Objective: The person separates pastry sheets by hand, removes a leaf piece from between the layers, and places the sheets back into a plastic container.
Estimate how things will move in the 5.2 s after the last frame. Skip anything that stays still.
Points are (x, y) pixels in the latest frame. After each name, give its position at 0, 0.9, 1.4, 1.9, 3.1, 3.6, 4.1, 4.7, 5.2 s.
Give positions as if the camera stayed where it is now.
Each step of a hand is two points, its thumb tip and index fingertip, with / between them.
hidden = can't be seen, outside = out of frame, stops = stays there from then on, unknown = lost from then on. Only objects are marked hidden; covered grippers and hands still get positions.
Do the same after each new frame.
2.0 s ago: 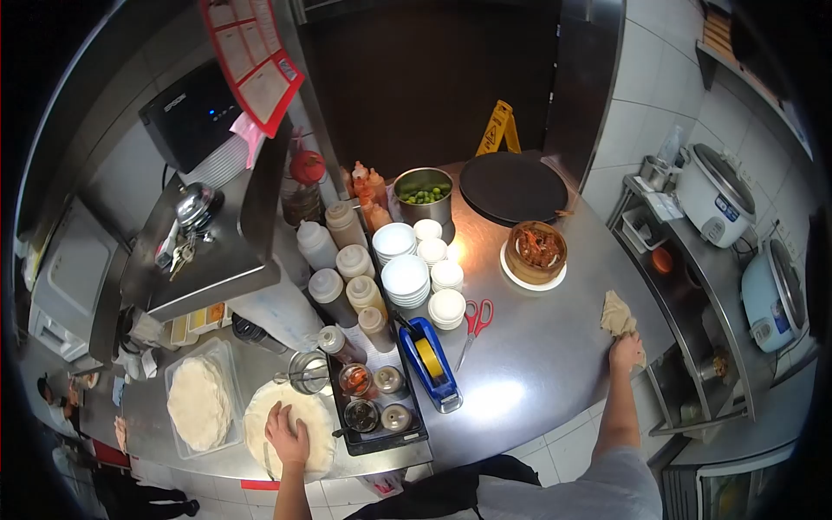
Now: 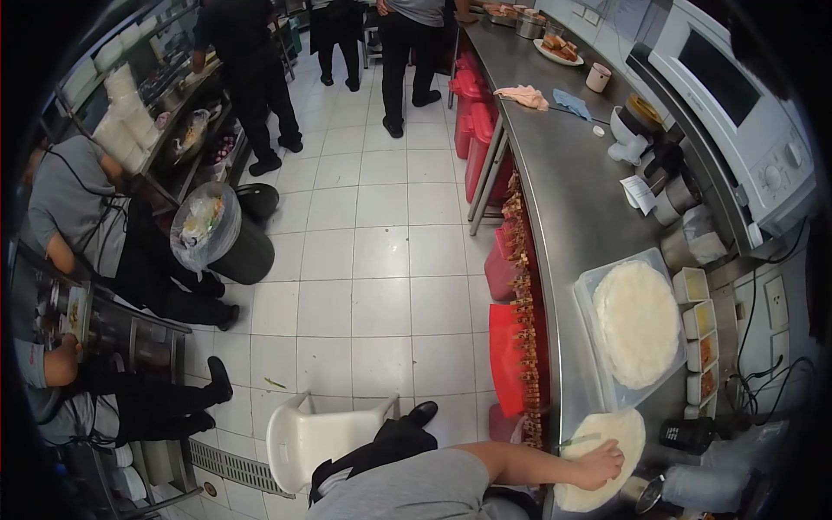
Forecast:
thick bunch of round pastry sheets: (601, 458) (601, 458) (601, 458) (601, 456) (470, 363) (473, 386) (495, 393) (494, 392) (498, 382)

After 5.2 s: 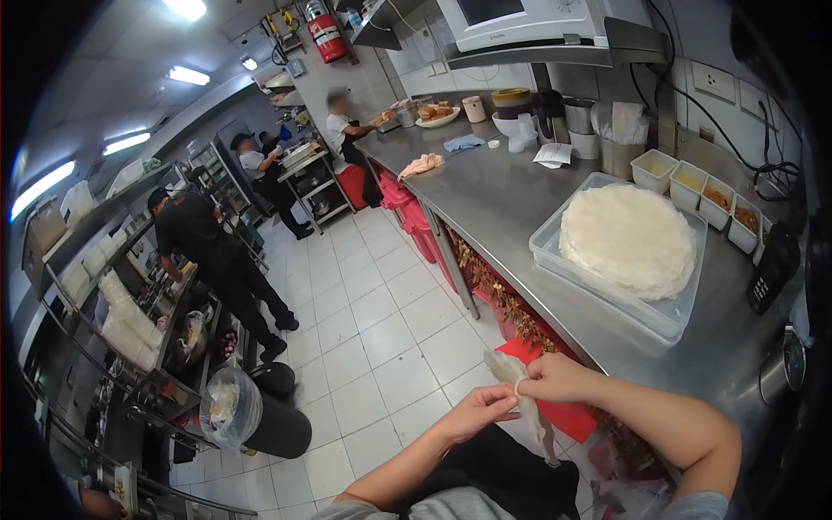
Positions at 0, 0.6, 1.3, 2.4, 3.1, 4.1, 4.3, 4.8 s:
thick bunch of round pastry sheets: (528, 406) (527, 404) (506, 443) (508, 409) (508, 406) (508, 410) (479, 375) (476, 393)
left hand: (513, 397)/(526, 396) (519, 400)/(530, 398) (500, 433)/(489, 429) (503, 374)/(502, 374) (499, 357)/(498, 351) (471, 356)/(470, 363) (490, 371)/(487, 372) (415, 346)/(414, 353)
right hand: (519, 389)/(536, 394) (522, 387)/(534, 389) (507, 416)/(497, 393) (513, 380)/(516, 356) (514, 383)/(511, 371) (505, 386)/(496, 367) (496, 396)/(499, 363) (518, 364)/(515, 366)

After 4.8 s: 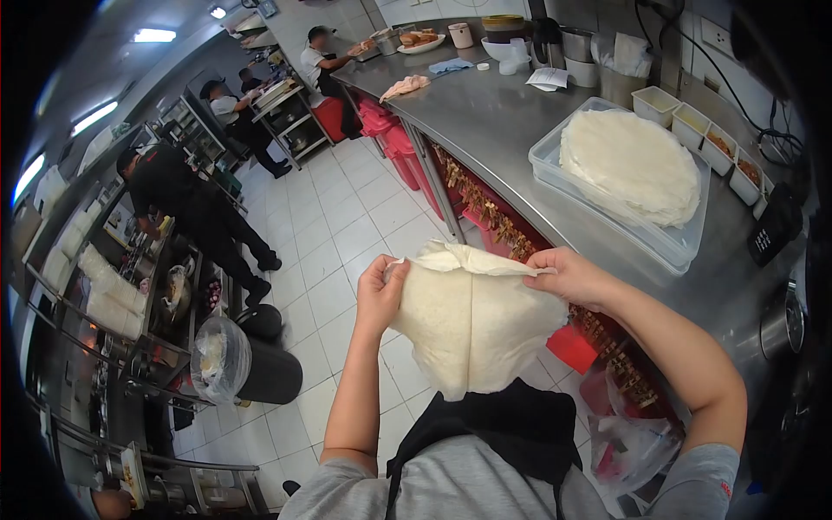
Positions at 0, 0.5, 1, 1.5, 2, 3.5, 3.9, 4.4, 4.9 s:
thick bunch of round pastry sheets: (478, 315) (514, 338) (492, 311) (536, 319) (502, 279) (692, 240) stops
thin translucent pastry sheet: hidden hidden hidden hidden (415, 280) (441, 351) (441, 272) (501, 294) (487, 332)
left hand: (408, 264)/(407, 272) (496, 282)/(491, 287) (427, 260)/(426, 263) (487, 275)/(483, 281) (378, 246)/(381, 252) (430, 327)/(439, 285) (392, 271)/(393, 267) (511, 319)/(497, 271) (473, 291)/(492, 293)
right hand: (524, 281)/(519, 284) (514, 304)/(506, 282) (525, 282)/(517, 272) (519, 296)/(511, 283) (531, 272)/(533, 282) (467, 294)/(472, 287) (503, 271)/(509, 268) (494, 273)/(496, 268) (484, 280)/(491, 276)

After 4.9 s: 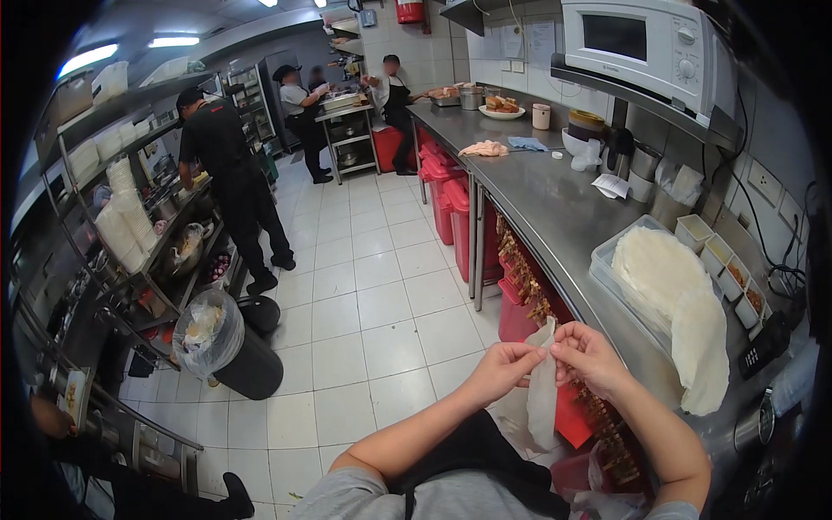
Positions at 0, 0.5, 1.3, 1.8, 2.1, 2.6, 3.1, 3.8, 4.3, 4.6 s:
thin translucent pastry sheet: (542, 387) (548, 389) (549, 348) (532, 392) (549, 370) (545, 370) (549, 350) (557, 353) (550, 351) (562, 370)
left hand: (540, 352)/(551, 358) (545, 360)/(557, 364) (531, 339)/(527, 345) (551, 355)/(544, 349) (537, 342)/(519, 372) (550, 346)/(549, 361) (516, 328)/(518, 342) (562, 332)/(551, 338) (525, 323)/(519, 323) (561, 332)/(555, 311)
right hand: (555, 345)/(557, 344) (550, 352)/(556, 350) (564, 346)/(573, 332) (544, 374)/(544, 331) (563, 339)/(572, 338) (552, 344)/(563, 347) (576, 321)/(579, 330) (567, 335)/(574, 334) (580, 330)/(586, 337) (576, 339)/(573, 339)

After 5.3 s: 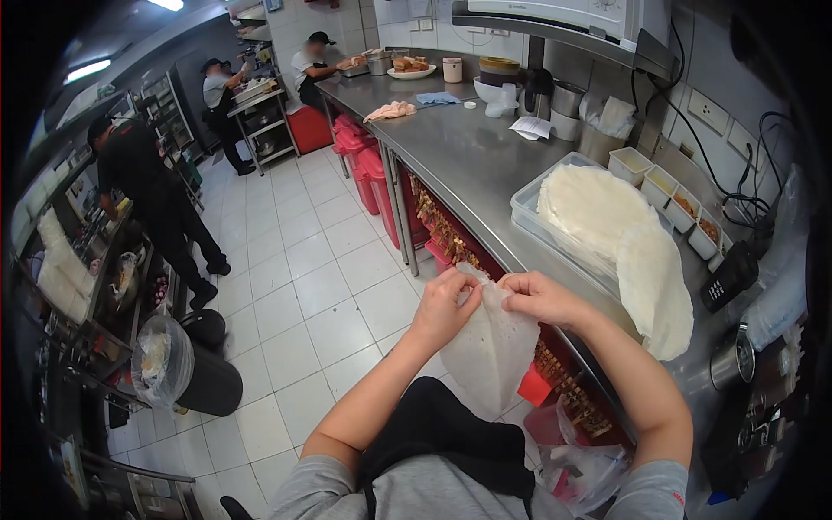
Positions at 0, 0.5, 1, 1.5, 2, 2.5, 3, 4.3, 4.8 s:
thin translucent pastry sheet: (490, 341) (493, 329) (496, 342) (504, 334) (492, 322) (506, 295) (438, 299) (448, 291) (475, 339)
left hand: (480, 289)/(475, 284) (481, 286)/(474, 281) (490, 291)/(489, 281) (480, 276)/(476, 278) (480, 277)/(475, 275) (437, 296)/(434, 299) (432, 276)/(427, 260) (381, 270)/(389, 284) (425, 298)/(461, 313)
right hand: (506, 307)/(501, 307) (498, 292)/(500, 297) (504, 300)/(497, 297) (505, 291)/(493, 286) (504, 289)/(506, 290) (514, 259)/(504, 254) (502, 300)/(513, 272) (520, 255)/(517, 265) (498, 306)/(479, 300)

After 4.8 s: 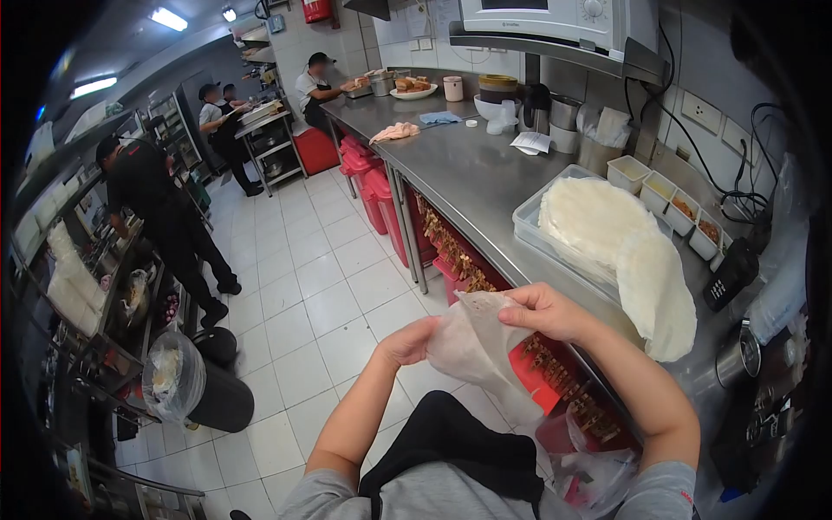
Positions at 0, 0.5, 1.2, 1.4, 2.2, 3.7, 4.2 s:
thin translucent pastry sheet: (481, 348) (473, 349) (501, 348) (517, 333) (479, 346) (508, 346) (495, 350)
left hand: (433, 311)/(468, 325) (481, 324)/(478, 326) (471, 323)/(467, 316) (480, 313)/(475, 317) (439, 306)/(438, 306) (478, 314)/(471, 315) (469, 301)/(462, 301)
right hand: (501, 315)/(484, 311) (493, 320)/(495, 317) (493, 320)/(486, 324) (508, 300)/(502, 304) (503, 303)/(495, 308) (494, 303)/(501, 323) (506, 312)/(506, 306)

